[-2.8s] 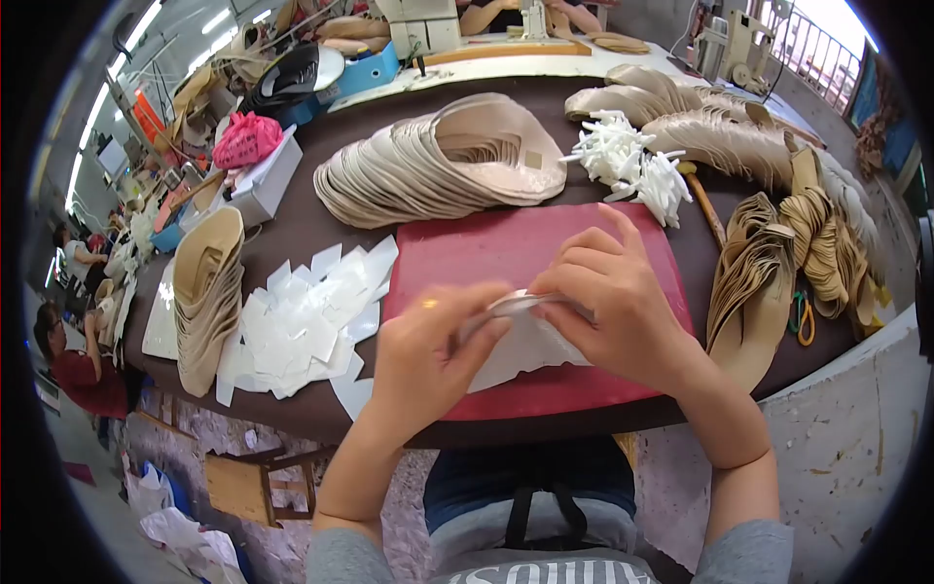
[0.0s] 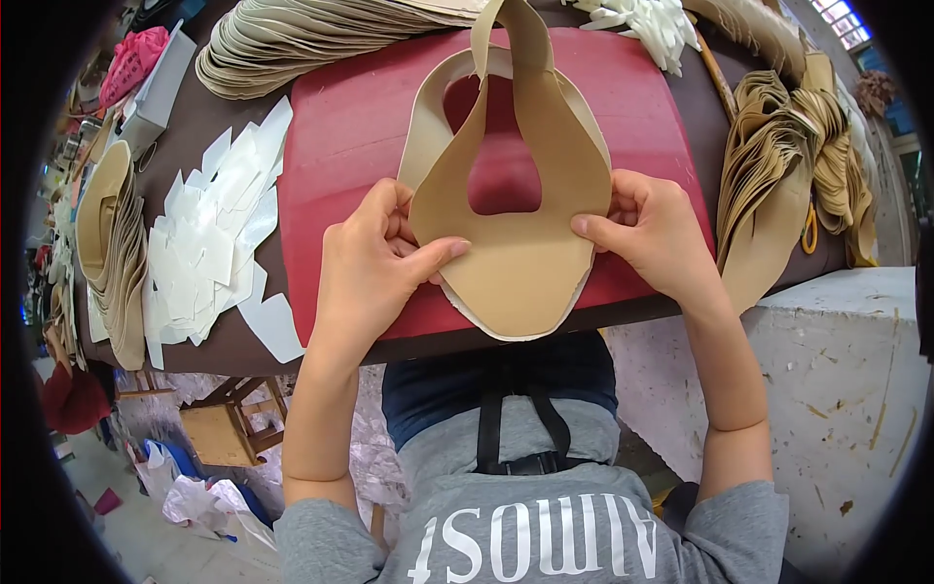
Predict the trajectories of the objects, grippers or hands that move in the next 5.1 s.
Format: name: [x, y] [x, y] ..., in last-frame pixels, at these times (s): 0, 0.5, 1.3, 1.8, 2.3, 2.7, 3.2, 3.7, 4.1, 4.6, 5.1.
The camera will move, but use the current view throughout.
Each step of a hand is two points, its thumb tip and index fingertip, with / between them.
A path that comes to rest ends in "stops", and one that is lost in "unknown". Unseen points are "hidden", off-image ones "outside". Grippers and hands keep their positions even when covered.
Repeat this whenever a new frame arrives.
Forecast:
cream shoe upper: [432, 131] [574, 130] [442, 179] [462, 169] [453, 118] [544, 140] [400, 183] [394, 169] [489, 160] [506, 165] [572, 114]
tan shoe lining: [514, 248] [492, 246] [465, 225] [422, 265] [413, 219] [594, 105] [467, 158] [458, 143] [562, 92] [568, 89] [637, 115]
left hand: [457, 247]/[424, 221] [546, 322]/[566, 277] [566, 276]/[565, 211] [561, 278]/[559, 221] [561, 240]/[551, 204] [559, 238]/[542, 199] [568, 214]/[556, 178] [567, 217]/[553, 178] [584, 209]/[571, 176] [584, 183]/[581, 168] [576, 189]/[573, 175]
right hand: [588, 230]/[581, 204] [598, 238]/[592, 218] [594, 154]/[575, 132] [598, 157]/[591, 147] [587, 161]/[585, 152] [612, 147]/[626, 126] [604, 164]/[584, 131] [613, 147]/[611, 126] [618, 145]/[616, 133] [614, 137]/[616, 121] [624, 145]/[647, 147]

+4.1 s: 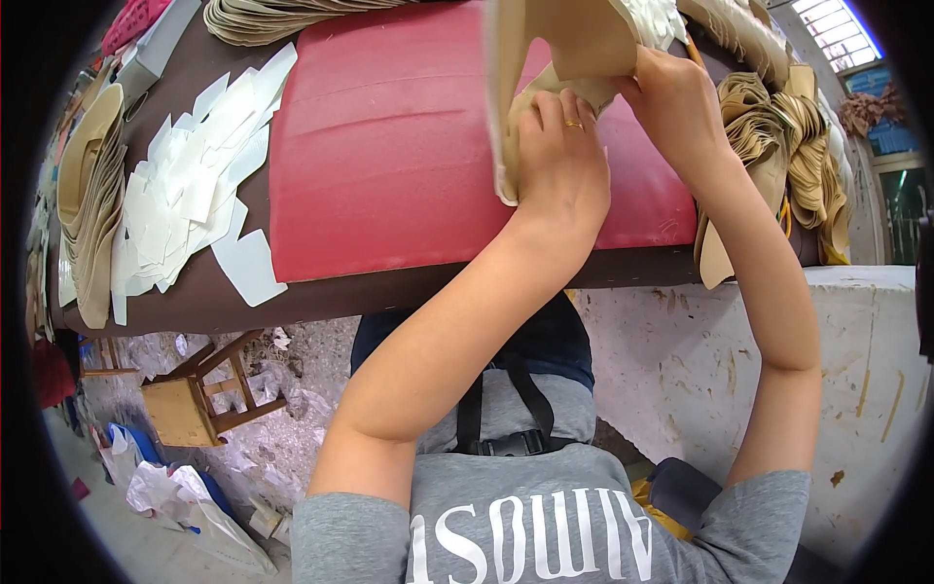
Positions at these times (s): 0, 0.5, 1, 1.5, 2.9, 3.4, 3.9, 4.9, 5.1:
cream shoe upper: [496, 88] [513, 95] [629, 59] [663, 54] outside [276, 27] [280, 7] hidden outside
tan shoe lining: [569, 41] [577, 39] [674, 73] [693, 65] [407, 96] [296, 57] outside outside outside
left hand: [585, 143]/[574, 113] [587, 120]/[584, 107] [580, 120]/[577, 108] [601, 118]/[608, 101] [311, 181]/[321, 161] [307, 197]/[318, 157] [284, 203]/[304, 156] [359, 228]/[372, 170] [369, 230]/[382, 182]
right hand: [623, 83]/[621, 72] [619, 77]/[621, 62] [624, 93]/[645, 100] [642, 89]/[654, 97] [515, 179]/[474, 139] [447, 195]/[418, 148] [341, 229]/[343, 134] [483, 231]/[470, 107] [592, 226]/[561, 168]

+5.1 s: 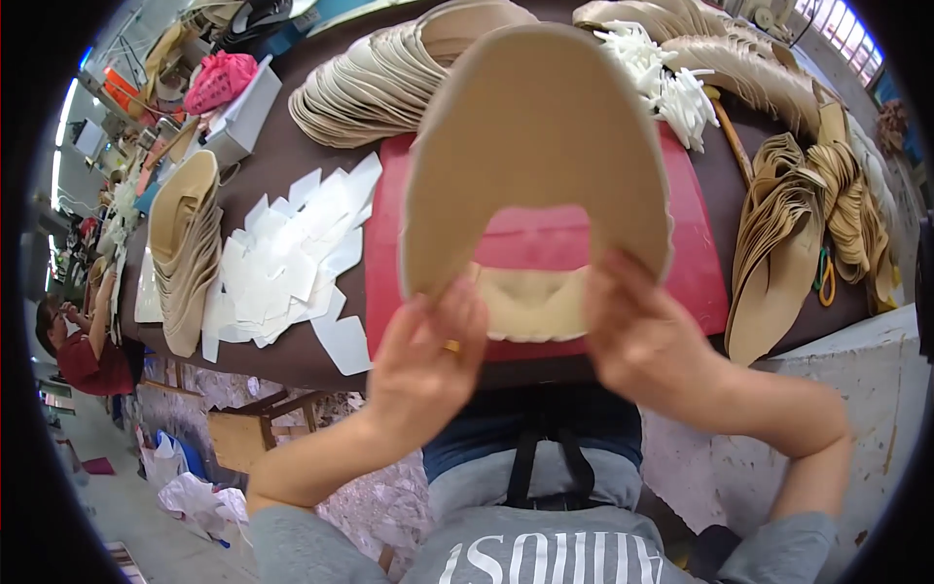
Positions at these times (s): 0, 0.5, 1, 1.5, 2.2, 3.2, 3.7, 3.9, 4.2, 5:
cream shoe upper: [533, 168] [560, 184] [578, 207] [559, 225] [424, 230] [191, 205] stops
tan shoe lining: [533, 161] [565, 179] [582, 197] [564, 214] [406, 271] [194, 193] stops
cream shoe upper: [506, 55] [506, 55] [506, 55] [506, 55] [506, 55] [506, 55] [506, 55] [490, 52] [496, 50] [505, 217]
left hand: [464, 332]/[474, 306] [499, 314]/[501, 294] [517, 320]/[527, 292] [535, 335]/[542, 304] [296, 407]/[302, 403] [173, 228]/[170, 237] [380, 84]/[395, 50] [428, 63]/[445, 34] [428, 69]/[449, 42] [312, 327]/[320, 292]
right hand: [600, 334]/[579, 299] [591, 303]/[578, 278] [600, 291]/[589, 269] [610, 313]/[590, 289] [470, 472]/[453, 452] [496, 270]/[486, 255] [504, 59]/[491, 38] [506, 59]/[491, 45] [500, 51]/[488, 41] [359, 191]/[350, 186]

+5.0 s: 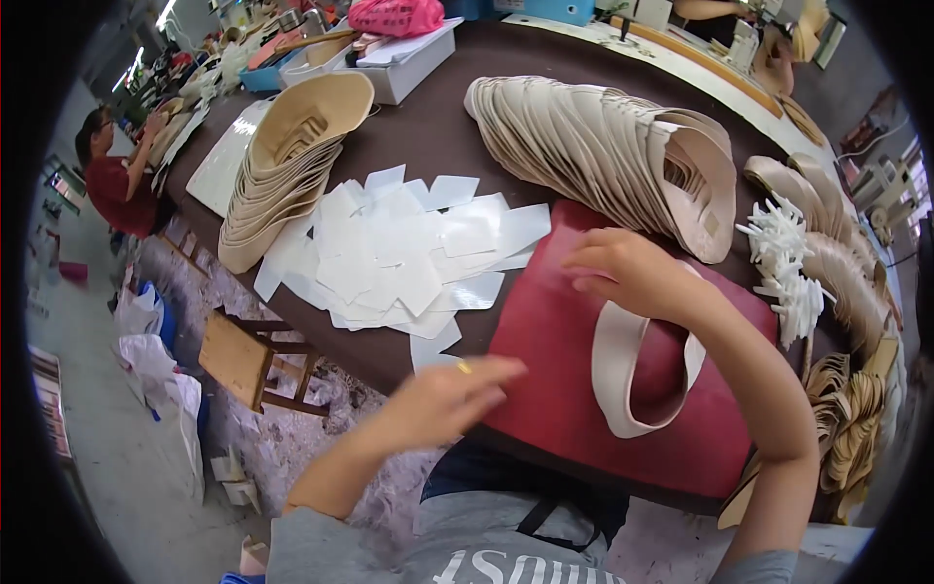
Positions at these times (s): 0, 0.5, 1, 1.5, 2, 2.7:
cream shoe upper: [642, 336] [654, 323] [654, 323] [620, 326] [662, 265] [647, 239]
white heel stiffener sheet: hidden [382, 257] [412, 254] [677, 538] [814, 403] [810, 331]
left hand: [489, 395]/[508, 363] [335, 272]/[338, 268] [436, 397]/[422, 362] [644, 502]/[673, 437] [750, 387]/[773, 337] [777, 367]/[777, 342]
right hand: [583, 283]/[572, 269] [444, 272]/[427, 255] [428, 262]/[449, 264] [695, 538]/[692, 525] [802, 417]/[822, 388] [792, 368]/[827, 332]

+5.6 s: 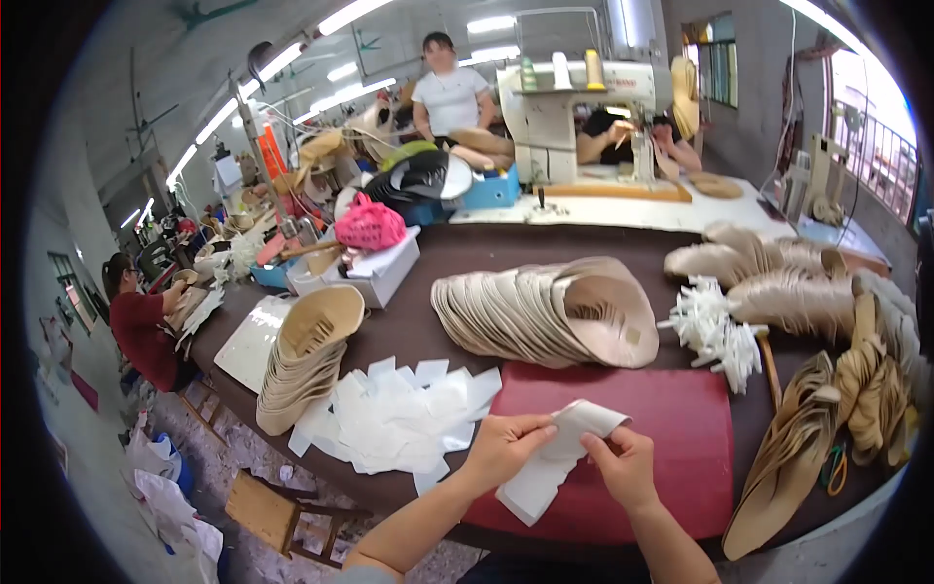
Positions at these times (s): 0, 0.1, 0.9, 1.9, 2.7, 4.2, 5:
cream shoe upper: [555, 456] [558, 471] [528, 455] [624, 392] [624, 392] [608, 446] [625, 474]
white heel stiffener sheet: [562, 445] [568, 457] hidden hidden hidden hidden [624, 491]
white foam strip: hidden hidden hidden hidden hidden [677, 468] [633, 485]
left hand: [545, 432]/[551, 419] [544, 449]/[553, 437] [568, 421]/[574, 413] [601, 450]/[608, 441] [684, 370]/[694, 345] [596, 492]/[612, 468] [613, 475]/[632, 460]
right hand: [589, 440]/[584, 440] [601, 453]/[598, 448] [610, 431]/[607, 421] [762, 362]/[754, 360] [705, 336]/[705, 332] [685, 468]/[686, 455] [647, 489]/[657, 474]

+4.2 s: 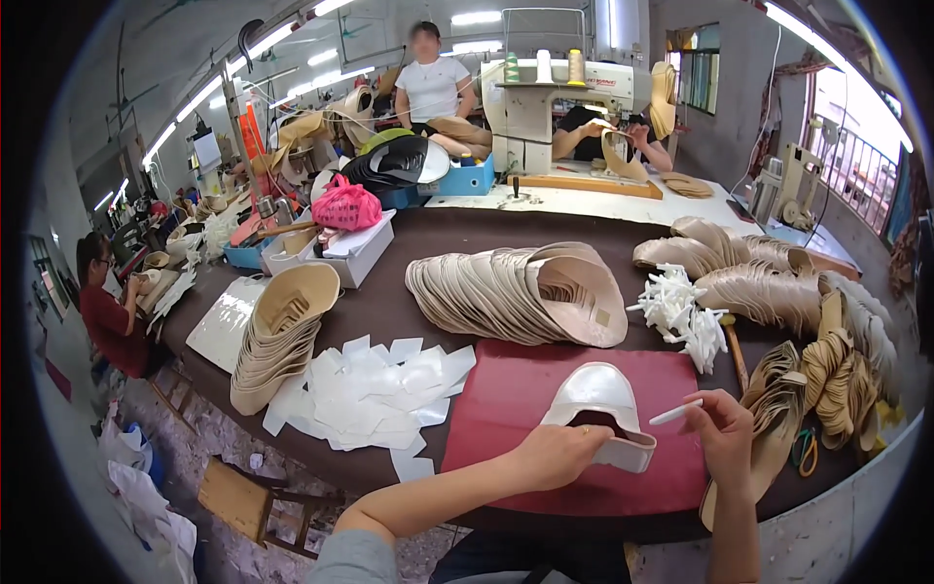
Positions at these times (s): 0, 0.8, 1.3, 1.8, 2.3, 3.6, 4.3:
cream shoe upper: [598, 409] [616, 437] [609, 437] [608, 436] [596, 438] [606, 415] [616, 411]
white foam strip: [674, 415] [629, 441] [627, 428] [634, 425] [621, 431] hidden hidden
left hand: [592, 450]/[606, 427] [609, 432]/[624, 419] [611, 434]/[627, 424] [618, 437]/[628, 422] [591, 446]/[597, 432] [629, 434]/[648, 425] [629, 469]/[646, 450]
right hand: [682, 413]/[681, 401] [643, 445]/[652, 429] [635, 432]/[644, 420] [644, 430]/[652, 417] [636, 432]/[639, 425] [663, 425]/[664, 420] [723, 481]/[732, 473]

